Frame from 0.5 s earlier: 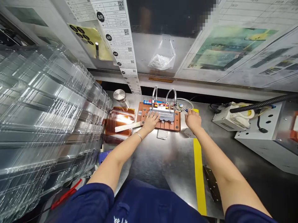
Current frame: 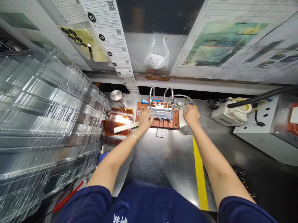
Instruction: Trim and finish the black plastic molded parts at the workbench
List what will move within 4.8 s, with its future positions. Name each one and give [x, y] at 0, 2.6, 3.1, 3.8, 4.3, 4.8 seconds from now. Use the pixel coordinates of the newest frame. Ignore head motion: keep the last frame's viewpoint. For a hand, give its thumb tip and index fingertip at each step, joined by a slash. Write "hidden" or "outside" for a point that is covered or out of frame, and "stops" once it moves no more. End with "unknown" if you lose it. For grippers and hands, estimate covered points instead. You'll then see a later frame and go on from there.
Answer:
trimming knife: hidden hidden hidden hidden [121, 181] [137, 187]
left hand: [154, 116]/[152, 110] [77, 183]/[74, 170] [99, 222]/[102, 210] [104, 185]/[104, 183] [113, 186]/[115, 178] [123, 190]/[123, 188]
right hand: [183, 109]/[185, 104] [168, 169]/[165, 166] [99, 178]/[102, 174] [108, 180]/[111, 180] [111, 196]/[118, 185] [124, 192]/[128, 188]

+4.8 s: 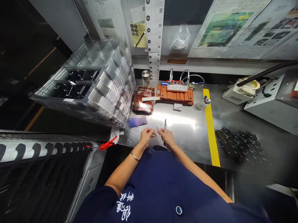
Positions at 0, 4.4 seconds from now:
trimming knife: [165, 128] [237, 153]
left hand: [156, 129]/[154, 131] [184, 156]/[184, 156]
right hand: [157, 129]/[157, 132] [233, 150]/[233, 147]

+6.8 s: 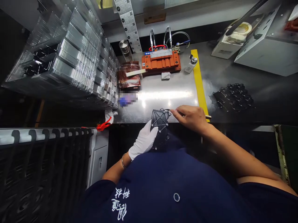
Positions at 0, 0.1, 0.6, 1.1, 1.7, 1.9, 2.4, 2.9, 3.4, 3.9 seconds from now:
black plastic molded part: [161, 128] [161, 128] [160, 126] [160, 125] [158, 124] [157, 124] [155, 125] stops
trimming knife: [185, 113] [185, 114] [186, 112] [186, 110] [184, 111] [181, 118] [179, 120] [176, 121] stops
left hand: [158, 126]/[160, 119] [158, 126]/[160, 119] [156, 124]/[158, 117] [157, 123]/[158, 114] [155, 122]/[157, 116] [153, 123]/[156, 118] [152, 124]/[155, 119] [150, 123]/[152, 117] stops
right hand: [171, 111]/[178, 116] [171, 111]/[178, 116] [172, 110]/[178, 115] [172, 107]/[178, 112] [172, 108]/[177, 114] [170, 117]/[177, 122] [166, 119]/[176, 122] [165, 120]/[172, 124] [166, 118]/[173, 123] [167, 119]/[174, 125]

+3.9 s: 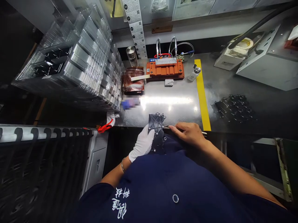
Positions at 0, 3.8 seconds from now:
trimming knife: [180, 129] [162, 124]
right hand: [170, 127]/[177, 133] [158, 123]/[155, 124]

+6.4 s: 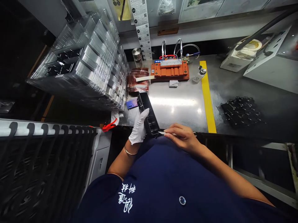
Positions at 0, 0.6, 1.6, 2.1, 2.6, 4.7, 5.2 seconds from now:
black plastic molded part: hidden [159, 126] [153, 144] [154, 145] [153, 140] [171, 114] [171, 117]
trimming knife: [173, 134] [184, 110] [192, 125] [194, 129] [191, 119] [191, 124] [191, 124]
right hand: [166, 135]/[163, 134] [175, 109]/[173, 110] [184, 132]/[180, 132] [188, 137]/[184, 136] [183, 118]/[181, 119] unknown

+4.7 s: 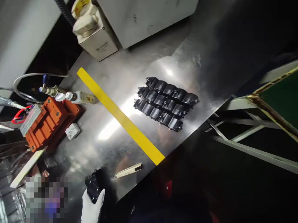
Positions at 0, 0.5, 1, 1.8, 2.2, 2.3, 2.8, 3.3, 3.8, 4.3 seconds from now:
black plastic molded part: [95, 185] [97, 188] outside outside outside outside outside outside outside outside
trimming knife: [128, 172] [128, 172] [125, 171] outside [144, 222] [145, 220] [147, 222] outside outside outside

